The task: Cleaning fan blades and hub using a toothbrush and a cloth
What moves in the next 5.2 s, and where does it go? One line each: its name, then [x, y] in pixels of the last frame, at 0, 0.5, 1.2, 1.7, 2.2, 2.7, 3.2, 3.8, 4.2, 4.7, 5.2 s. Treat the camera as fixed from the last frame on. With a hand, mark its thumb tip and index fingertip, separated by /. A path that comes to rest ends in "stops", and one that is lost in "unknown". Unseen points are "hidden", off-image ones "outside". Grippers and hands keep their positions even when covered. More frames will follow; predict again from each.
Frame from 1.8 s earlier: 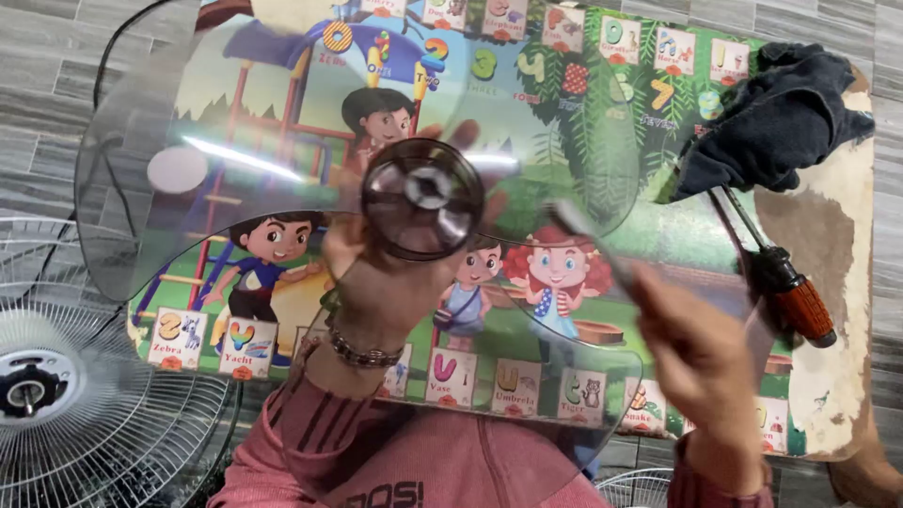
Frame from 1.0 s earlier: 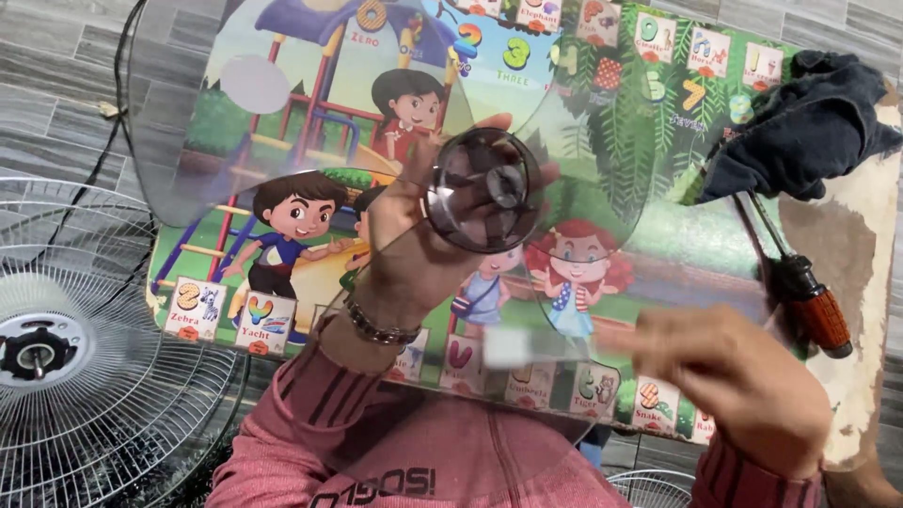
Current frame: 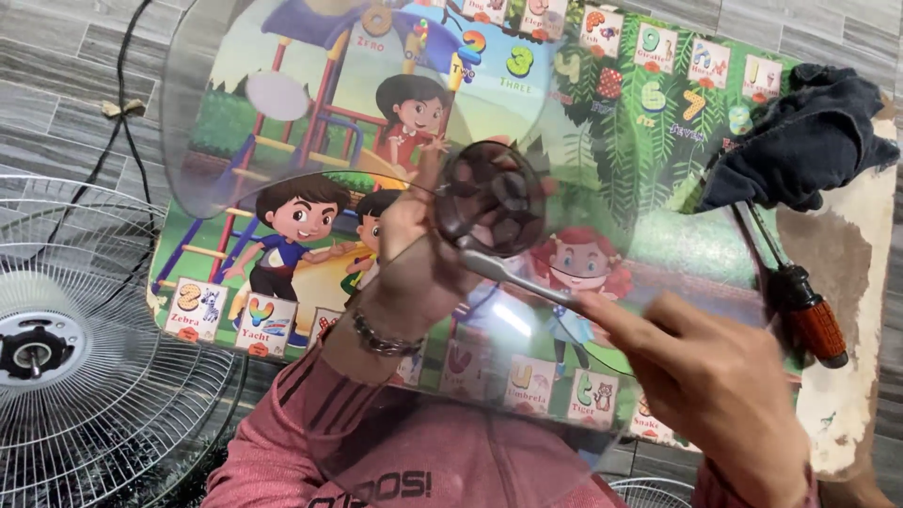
translucent three-blade fan propeller with dark hub: [490, 199] [508, 211] [500, 177] [491, 169] [476, 157] [443, 145] [408, 140] [441, 156] [469, 170] [486, 179] [510, 201]
pink and gray toothbrush: [573, 301] [547, 336] [513, 354] [553, 364] [626, 334] [605, 417] [681, 322] [652, 384] [578, 404] [605, 330] [673, 306]
left hand: [423, 149]/[500, 147] [448, 160]/[530, 147] [431, 146]/[493, 117] [424, 138]/[483, 127] [407, 138]/[461, 118] [364, 135]/[422, 99] [327, 134]/[392, 89] [362, 141]/[431, 95] [393, 151]/[447, 107] [411, 148]/[477, 115] [466, 133]/[537, 105]
right hand: [623, 333]/[582, 297] [588, 380]/[555, 320] [564, 393]/[526, 342] [583, 411]/[544, 354] [674, 381]/[644, 329] [651, 451]/[618, 414] [702, 386]/[682, 335] [684, 437]/[663, 377] [633, 438]/[588, 392] [652, 381]/[611, 323] [697, 358]/[692, 306]

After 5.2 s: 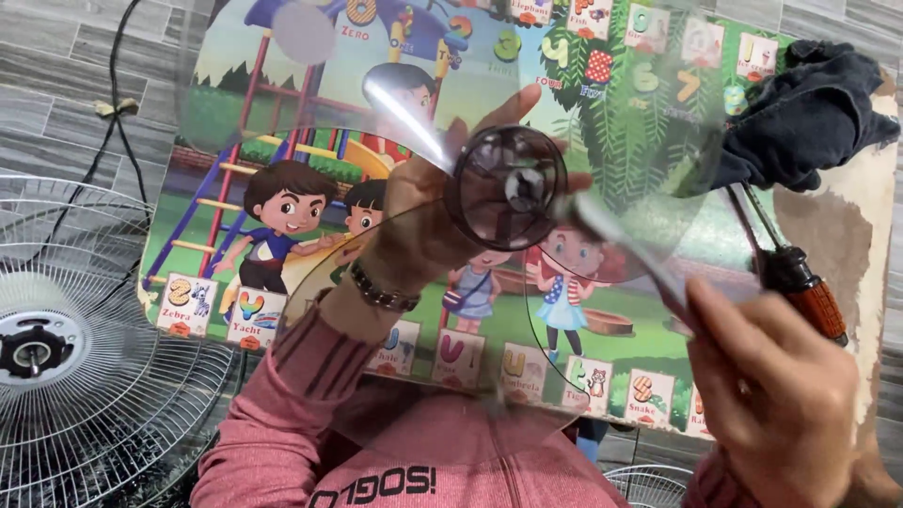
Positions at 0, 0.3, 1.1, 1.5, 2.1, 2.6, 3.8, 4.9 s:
translucent three-blade fan propeller with dark hub: [508, 188] [520, 226] [558, 173] [524, 191] [491, 206] [490, 205] [486, 247] [482, 251]
pink and gray toothbrush: [674, 294] [683, 166] [794, 150] [753, 231] [621, 280] [730, 227] [661, 246] [709, 95]
left hand: [461, 118]/[534, 88] [495, 157]/[583, 125] [476, 276]/[559, 170] [515, 245]/[524, 92] [470, 251]/[513, 191] [468, 255]/[500, 130] [458, 286]/[514, 203] [452, 287]/[521, 215]
right hand: [700, 347]/[694, 293] [691, 212]/[702, 157] [788, 191]/[748, 183] [721, 263]/[706, 248] [627, 314]/[635, 259] [712, 276]/[744, 223] [663, 283]/[649, 239] [714, 148]/[736, 76]

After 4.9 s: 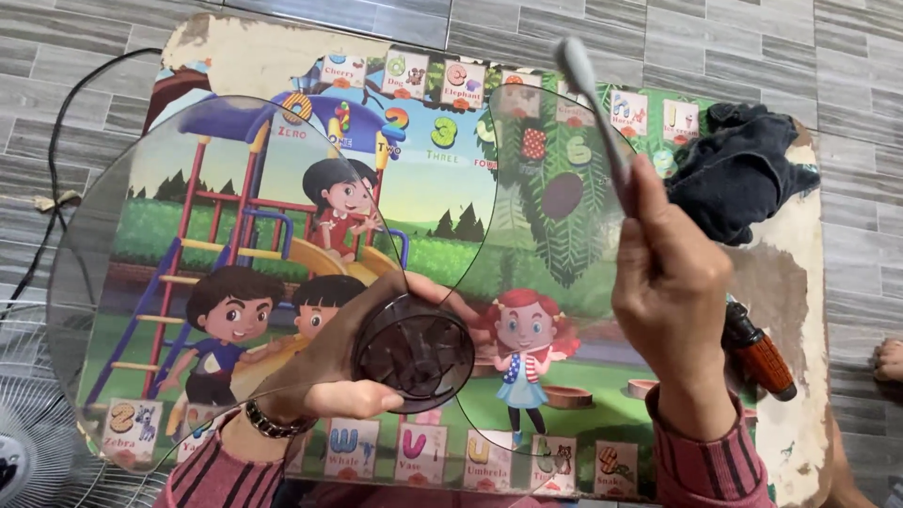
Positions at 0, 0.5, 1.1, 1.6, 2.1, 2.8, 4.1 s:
translucent three-blade fan propeller with dark hub: [413, 354] [402, 352] [363, 332] [361, 335] [313, 311] [271, 290] [317, 308]
pink and gray toothbrush: [621, 172] [590, 221] [550, 224] [583, 209] [545, 237] [460, 303] [469, 310]
left hand: [383, 402]/[452, 308] [375, 403]/[442, 309] [333, 382]/[382, 272] [332, 385]/[379, 277] [293, 362]/[309, 235] [251, 338]/[296, 203] [318, 359]/[306, 231]
right hand: [633, 219]/[641, 157] [594, 271]/[575, 221] [575, 263]/[563, 211] [596, 247]/[582, 207] [565, 279]/[539, 240] [496, 335]/[462, 288] [487, 349]/[479, 297]

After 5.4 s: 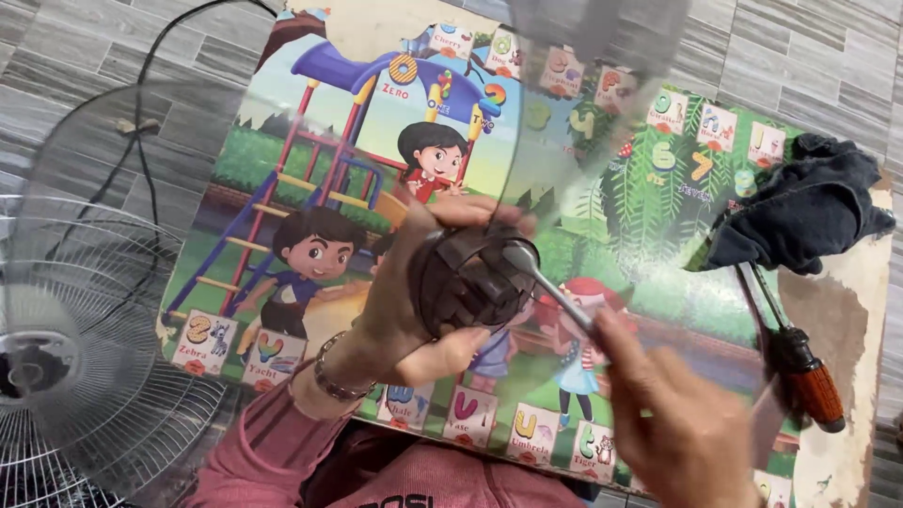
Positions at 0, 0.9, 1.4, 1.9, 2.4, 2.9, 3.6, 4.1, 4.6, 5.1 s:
translucent three-blade fan propeller with dark hub: [477, 278] [482, 283] [485, 295] [493, 303] [499, 316] [467, 293] [490, 288] [463, 270] [476, 289] [477, 281]
pink and gray toothbrush: [590, 326] [577, 349] [626, 342] [638, 363] [640, 365] [654, 389] [605, 359] [620, 374] [588, 390] [585, 383]
left hand: [479, 334]/[483, 217] [493, 326]/[476, 240] [484, 346]/[497, 245] [478, 362]/[506, 248] [482, 378]/[523, 267] [458, 344]/[475, 236] [491, 343]/[490, 240] [472, 313]/[456, 208] [511, 341]/[458, 240] [511, 350]/[465, 227]
right hand: [618, 367]/[611, 311] [621, 400]/[567, 353] [688, 357]/[639, 334] [713, 393]/[658, 363] [728, 418]/[661, 372] [688, 428]/[671, 379] [636, 399]/[624, 347] [665, 437]/[638, 365] [631, 447]/[600, 387] [631, 436]/[595, 374]

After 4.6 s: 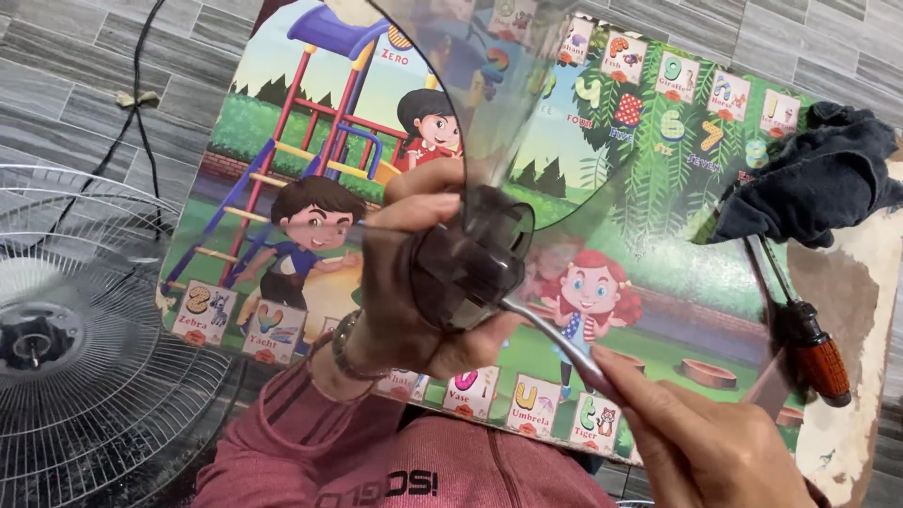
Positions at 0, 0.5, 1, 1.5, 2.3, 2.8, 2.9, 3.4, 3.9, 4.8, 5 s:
translucent three-blade fan propeller with dark hub: [470, 261] [471, 253] [486, 253] [483, 254] [516, 265] [566, 253] [627, 279] [753, 302] [724, 272] [732, 295] [731, 298]
pink and gray toothbrush: [588, 368] [585, 362] [581, 369] [620, 389] [712, 396] [728, 403] [749, 423] [812, 427] [786, 390] [887, 399] [880, 405]
left hand: [507, 316]/[450, 209] [506, 325]/[457, 196] [526, 403]/[473, 192] [483, 396]/[486, 182] [480, 406]/[530, 187] [536, 293]/[592, 177] [610, 319]/[666, 208] [766, 321]/[790, 248] [718, 338]/[781, 213] [725, 365]/[789, 244] [726, 360]/[782, 243]
right hand: [631, 425]/[600, 365] [632, 414]/[596, 352] [626, 415]/[597, 360] [681, 440]/[641, 381] [755, 439]/[732, 377] [767, 456]/[762, 406] [777, 473]/[776, 418] [823, 477]/[829, 423] [802, 424]/[808, 387] outside outside

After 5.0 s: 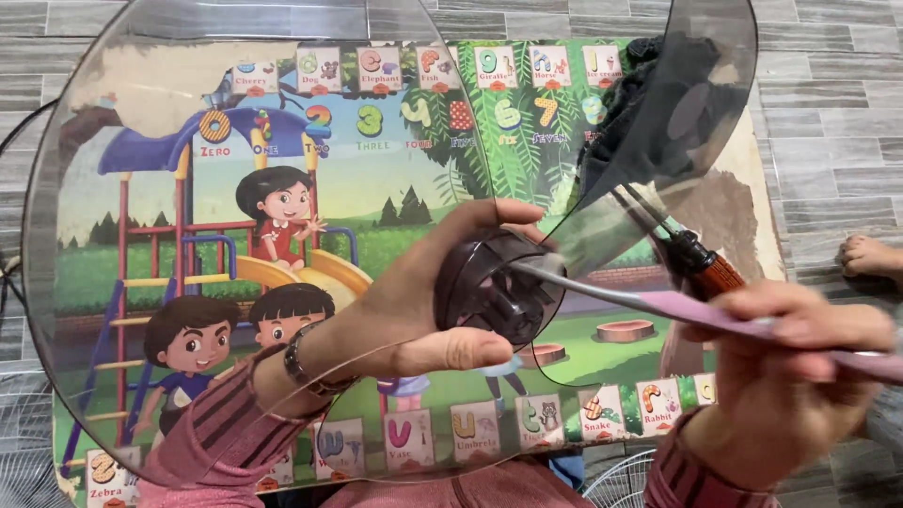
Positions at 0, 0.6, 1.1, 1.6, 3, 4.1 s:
translucent three-blade fan propeller with dark hub: [498, 292] [494, 302] [495, 300] [495, 321] [460, 287] [371, 245]
pink and gray toothbrush: [705, 316] [675, 345] [690, 339] [673, 314] [678, 288] [707, 237]
left hand: [506, 361]/[531, 215] [492, 396]/[538, 242] [460, 348]/[533, 228] [443, 464]/[540, 261] [400, 348]/[499, 201] [256, 259]/[396, 153]
right hand: [817, 376]/[798, 332] [803, 433]/[789, 387] [864, 405]/[824, 354] [840, 353]/[793, 290] [769, 264]/[749, 266] [815, 248]/[775, 260]

